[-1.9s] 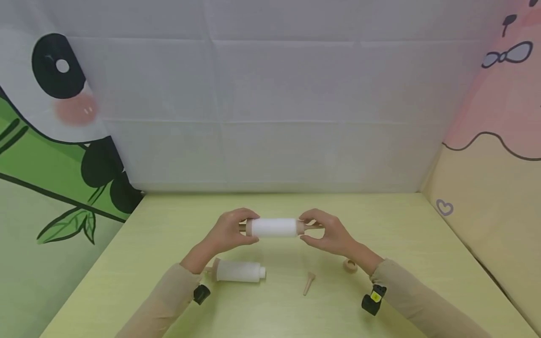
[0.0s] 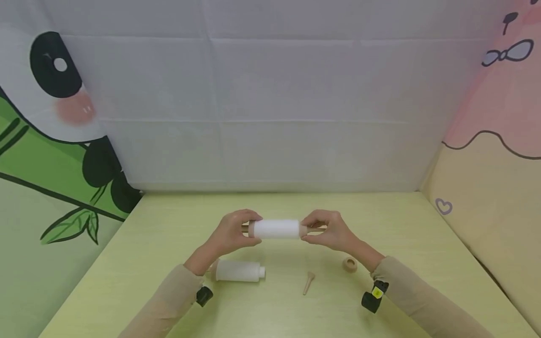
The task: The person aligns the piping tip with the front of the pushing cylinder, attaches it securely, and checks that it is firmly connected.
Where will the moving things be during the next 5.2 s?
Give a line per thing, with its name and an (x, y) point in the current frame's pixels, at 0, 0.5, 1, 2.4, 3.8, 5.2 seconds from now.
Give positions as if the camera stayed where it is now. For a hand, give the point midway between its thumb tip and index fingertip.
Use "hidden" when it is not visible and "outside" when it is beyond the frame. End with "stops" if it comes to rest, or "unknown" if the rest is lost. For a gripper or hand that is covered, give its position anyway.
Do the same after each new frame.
white piping syringe with beige loop handles and nozzle: (276, 229) (277, 229) (277, 227) (250, 223) (241, 234) (241, 233)
left hand: (254, 231) (255, 232) (254, 230) (230, 226) (221, 234) (223, 219)
right hand: (296, 232) (296, 231) (297, 230) (306, 222) (308, 228) (307, 228)

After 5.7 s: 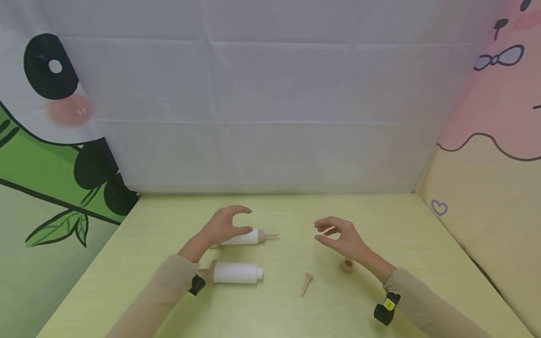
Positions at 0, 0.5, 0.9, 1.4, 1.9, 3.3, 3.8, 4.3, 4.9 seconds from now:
left hand: (244, 220) (279, 241) (296, 259) (306, 276) (308, 283) (301, 279) (299, 274) (298, 270) (295, 270)
right hand: (307, 231) (318, 231) (320, 232) (320, 234) (320, 236) (335, 243) (339, 257) (336, 264) (331, 265)

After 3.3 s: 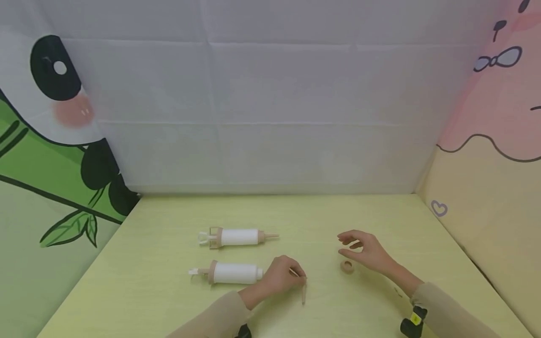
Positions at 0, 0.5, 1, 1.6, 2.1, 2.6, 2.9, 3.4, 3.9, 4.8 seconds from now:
long thin beige piping tip: (304, 291) (303, 287) (303, 285) (299, 277) (299, 269) (299, 257) (302, 254) (303, 249) (308, 248) (314, 249)
beige screw ring: (347, 267) (347, 267) (345, 266) (339, 266) (333, 261) (326, 253) (319, 252) (313, 249) (309, 248) (307, 249)
left hand: (298, 278) (296, 273) (295, 269) (293, 269) (292, 266) (289, 256) (290, 253) (293, 248) stops
right hand: (331, 244) (336, 257) (333, 264) (329, 264) (324, 258) (315, 252) (310, 251) (304, 249) (301, 247) (299, 250)

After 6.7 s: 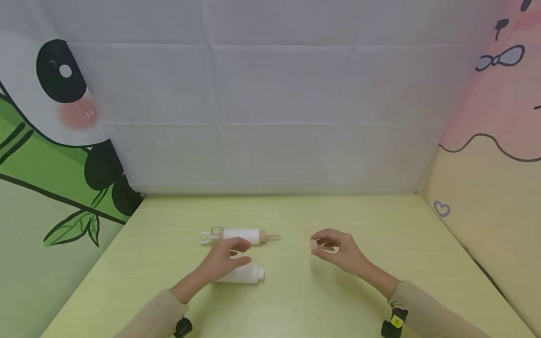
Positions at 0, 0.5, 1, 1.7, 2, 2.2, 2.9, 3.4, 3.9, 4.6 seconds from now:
white piping syringe with beige collar: (239, 275) (239, 275) (237, 272) (241, 261) (250, 255) (253, 252) (261, 251) (262, 250) stops
long thin beige piping tip: (324, 247) (323, 248) (322, 247) (315, 249) (308, 250) (307, 248) (302, 250) (300, 248) stops
beige screw ring: (314, 245) (312, 245) (311, 244) (304, 246) (299, 247) (297, 246) (291, 247) stops
left hand: (245, 252) (228, 266) (226, 272) (231, 263) (240, 258) (243, 255) (250, 253) (251, 252) (253, 250) (254, 248)
right hand: (305, 245) (305, 247) (302, 244) (296, 246) (290, 248) (289, 247) (284, 248) (281, 248) (281, 246) (281, 243)

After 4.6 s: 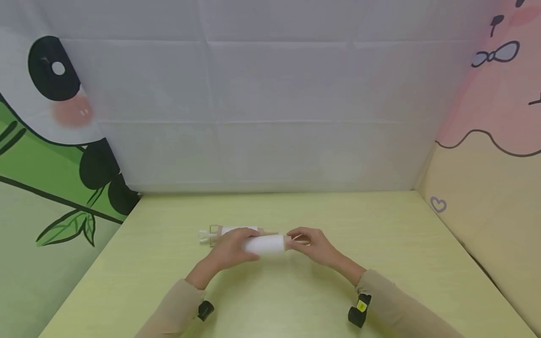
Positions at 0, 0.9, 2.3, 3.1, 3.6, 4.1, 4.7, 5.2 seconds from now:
long thin beige piping tip: (298, 242) (297, 241) (302, 238) (304, 242) (305, 243) (305, 243) (306, 244) (310, 245)
beige screw ring: (287, 242) (286, 241) (291, 238) (293, 242) (293, 243) (293, 244) (294, 245) (299, 245)
right hand: (279, 240) (277, 241) (282, 239) (284, 242) (285, 244) (284, 246) (285, 246) (291, 246)

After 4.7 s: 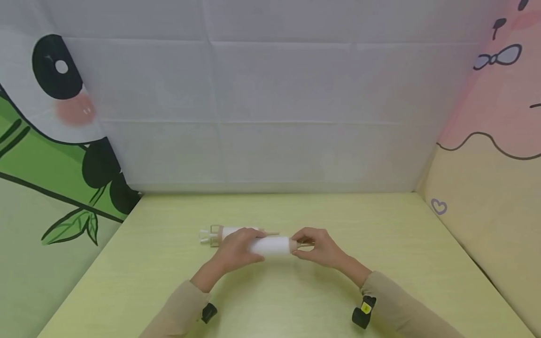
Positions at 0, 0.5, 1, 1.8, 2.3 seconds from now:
white piping syringe with beige collar: (269, 246) (272, 246) (272, 247) (236, 255) (233, 266)
long thin beige piping tip: (305, 245) (309, 246) (309, 248) (272, 253) (270, 265)
beige screw ring: (293, 246) (298, 246) (297, 248) (260, 252) (258, 266)
left hand: (258, 247) (261, 248) (260, 249) (222, 255) (220, 266)
right hand: (284, 247) (290, 248) (288, 248) (314, 237) (317, 238)

